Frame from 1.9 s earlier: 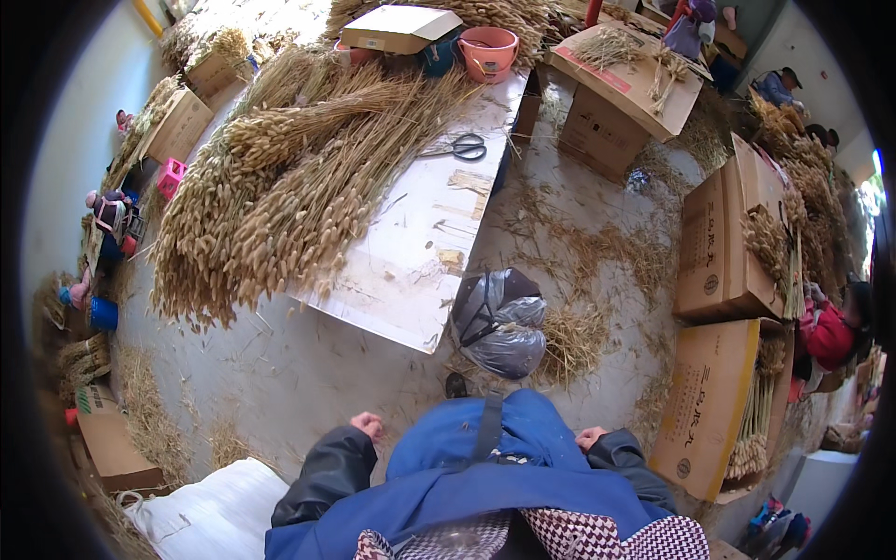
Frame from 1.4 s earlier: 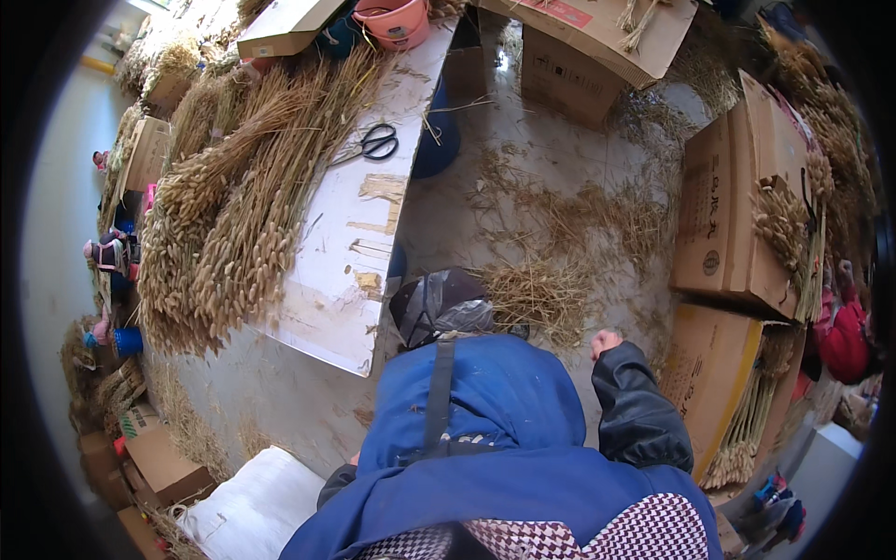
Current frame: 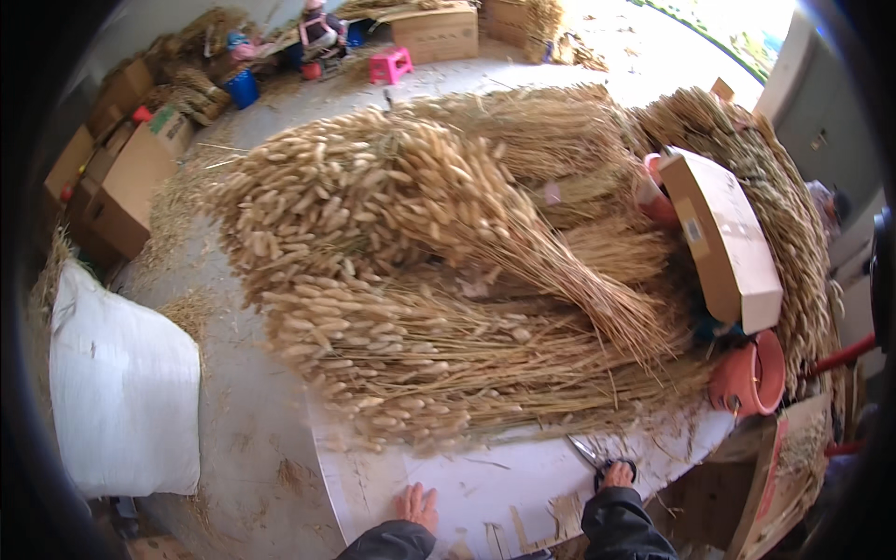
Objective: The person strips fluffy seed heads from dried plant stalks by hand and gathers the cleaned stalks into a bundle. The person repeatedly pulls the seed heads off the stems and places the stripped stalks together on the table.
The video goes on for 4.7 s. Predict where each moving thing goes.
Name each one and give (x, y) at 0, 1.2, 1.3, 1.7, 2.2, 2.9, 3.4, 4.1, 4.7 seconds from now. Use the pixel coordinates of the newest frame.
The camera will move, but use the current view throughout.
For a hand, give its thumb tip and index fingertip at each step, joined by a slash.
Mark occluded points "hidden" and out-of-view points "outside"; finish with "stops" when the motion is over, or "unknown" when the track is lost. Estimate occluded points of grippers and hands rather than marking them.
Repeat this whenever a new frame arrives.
black-handled scissors: (602, 466) (628, 468) (626, 466) (631, 497) hidden hidden hidden hidden hidden
large handful of dried bunny-tail grass: (490, 399) (490, 399) (490, 399) (490, 399) (490, 399) (498, 398) (506, 372) (482, 421) (494, 379)
left hand: (434, 514)/(433, 493) (427, 525)/(420, 517) (424, 520)/(419, 512) (425, 507)/(424, 501) (445, 519)/(449, 518) (444, 509)/(446, 510) (443, 511)/(445, 512) (539, 523)/(545, 522) (495, 522)/(500, 523)
right hand: (602, 472)/(612, 464) (624, 469)/(639, 455) (621, 465)/(636, 452) (628, 496)/(638, 482) (604, 414)/(606, 401) (577, 438)/(569, 434) (608, 420)/(609, 409) (553, 447)/(556, 444) (586, 404)/(583, 392)

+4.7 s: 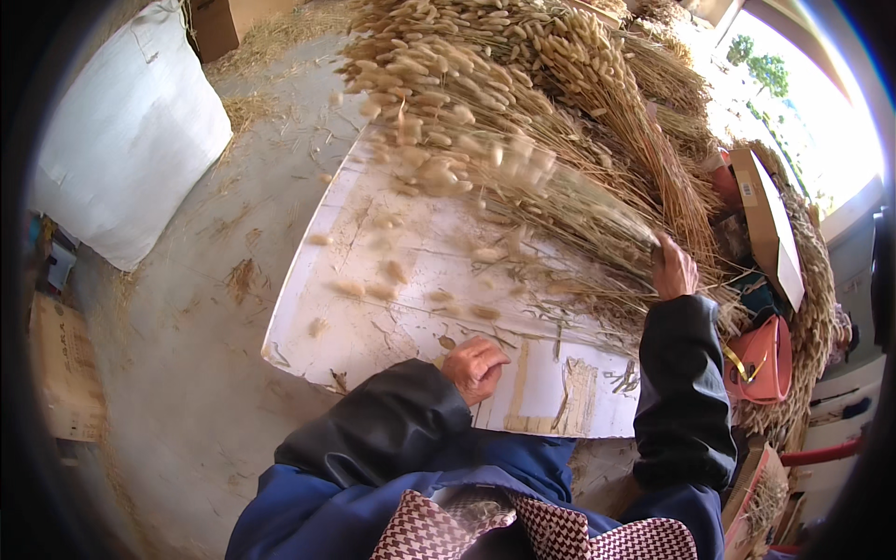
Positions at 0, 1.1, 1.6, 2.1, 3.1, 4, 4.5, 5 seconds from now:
large handful of dried bunny-tail grass: (560, 203) (530, 250) (539, 261) (547, 258) (523, 276) (523, 276) (547, 290) (561, 261)
left hand: (495, 362)/(504, 361) (471, 370)/(479, 368) (452, 356)/(458, 355) (450, 351)/(456, 349) (426, 348)/(435, 345) (440, 355)/(447, 355) (440, 362)/(443, 363) (456, 361)/(458, 362)
right hand: (644, 257)/(643, 246) (580, 369)/(581, 308) (597, 283)/(602, 268) (612, 289)/(610, 260) (758, 369)/(777, 364) (728, 352)/(738, 337) (649, 319)/(651, 315) (655, 355)/(652, 325)

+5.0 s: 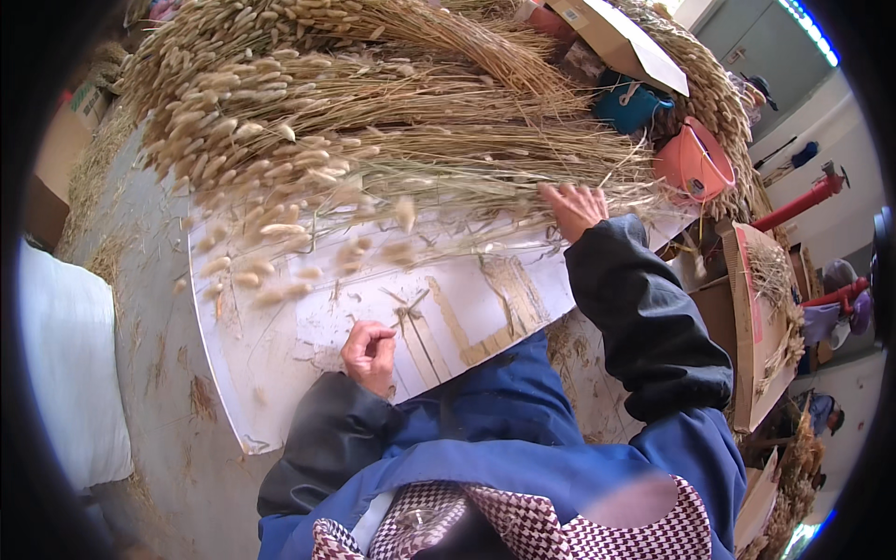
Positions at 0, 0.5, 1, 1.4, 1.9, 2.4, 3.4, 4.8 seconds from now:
large handful of dried bunny-tail grass: (427, 182) (433, 187) (408, 183) stops
small bundle of bunny-tail stalks: hidden hidden hidden hidden (379, 275) (361, 315) (375, 307) (370, 307)
left hand: (387, 338)/(389, 339) (329, 338)/(328, 335) (290, 378)/(289, 376) (377, 342)/(376, 336) (361, 322)/(362, 315) (327, 318)/(334, 314) (342, 321)/(344, 319) (332, 318)/(333, 320)
right hand: (565, 210)/(543, 185) (526, 304)/(503, 271) (530, 164)/(525, 154) (442, 231)/(434, 218) (403, 275)/(399, 270) (385, 314)/(382, 307) (359, 324)/(339, 313) (387, 277)/(380, 268)

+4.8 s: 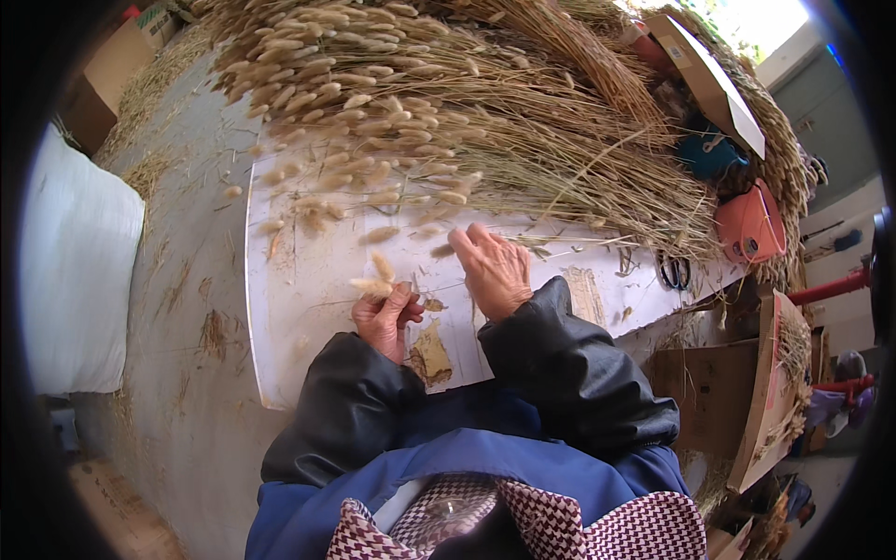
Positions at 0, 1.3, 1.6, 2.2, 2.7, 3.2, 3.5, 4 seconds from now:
small bundle of bunny-tail stalks: (445, 284) (437, 271) (430, 266) (433, 270) (435, 279) (444, 277) (437, 282) (447, 283)
left hand: (403, 286)/(402, 288) (347, 274)/(355, 278) (336, 273)/(341, 275) (340, 273)/(339, 275) (365, 276)/(367, 282) (396, 276)/(398, 277) (402, 272)/(407, 272) (398, 277)/(398, 267)
right hand: (469, 258)/(463, 247) (546, 271)/(540, 268) (625, 257)/(618, 242) (494, 278)/(493, 264) (632, 279)/(632, 262) (430, 228)/(434, 227) (404, 248)/(410, 245) (408, 287)/(397, 274)

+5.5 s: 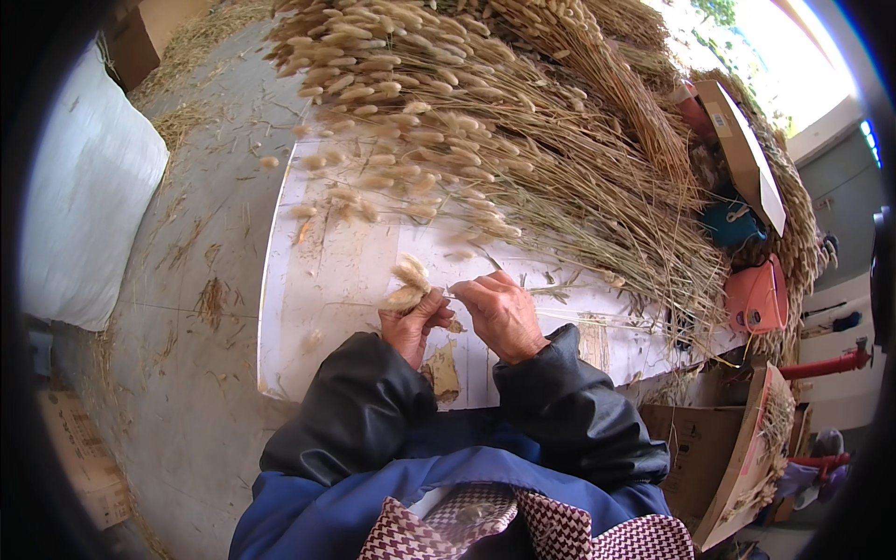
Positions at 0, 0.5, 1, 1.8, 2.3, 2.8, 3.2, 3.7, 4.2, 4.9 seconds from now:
left hand: (436, 293)/(437, 292) (423, 290)/(424, 292) (399, 282)/(402, 286) (382, 282)/(387, 286) (530, 253)/(524, 259) (607, 275)/(604, 272) (624, 288)/(621, 281) (623, 290)/(621, 284) (595, 279)/(594, 273) (573, 269)/(575, 266)
right hand: (467, 298)/(458, 292) (487, 306)/(489, 298) (622, 307)/(622, 296) (599, 267)/(596, 269) (601, 256)/(604, 244) (608, 255)/(614, 243) (625, 273)/(633, 261) (632, 275)/(643, 263) (605, 260)/(619, 246) (554, 249)/(576, 229)

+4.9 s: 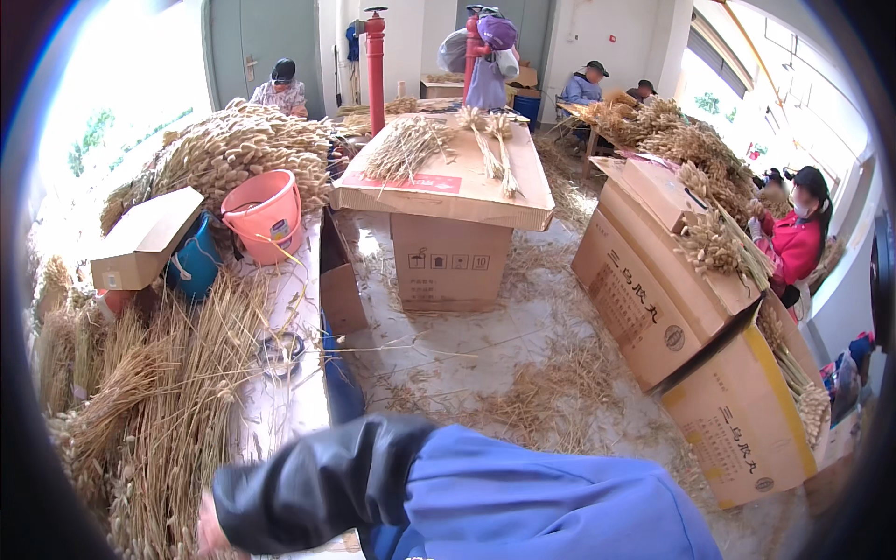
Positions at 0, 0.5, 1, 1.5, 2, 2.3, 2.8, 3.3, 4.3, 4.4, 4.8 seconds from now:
small bundle of bunny-tail stalks: hidden hidden (289, 468) outside outside outside outside outside outside outside outside
left hand: (244, 514)/(242, 509) outside unknown
right hand: (233, 540)/(212, 517) outside outside (287, 327)/(283, 323) (198, 424)/(194, 423) (194, 480)/(184, 473) (238, 500)/(235, 496) (223, 559)/(219, 558) outside outside outside

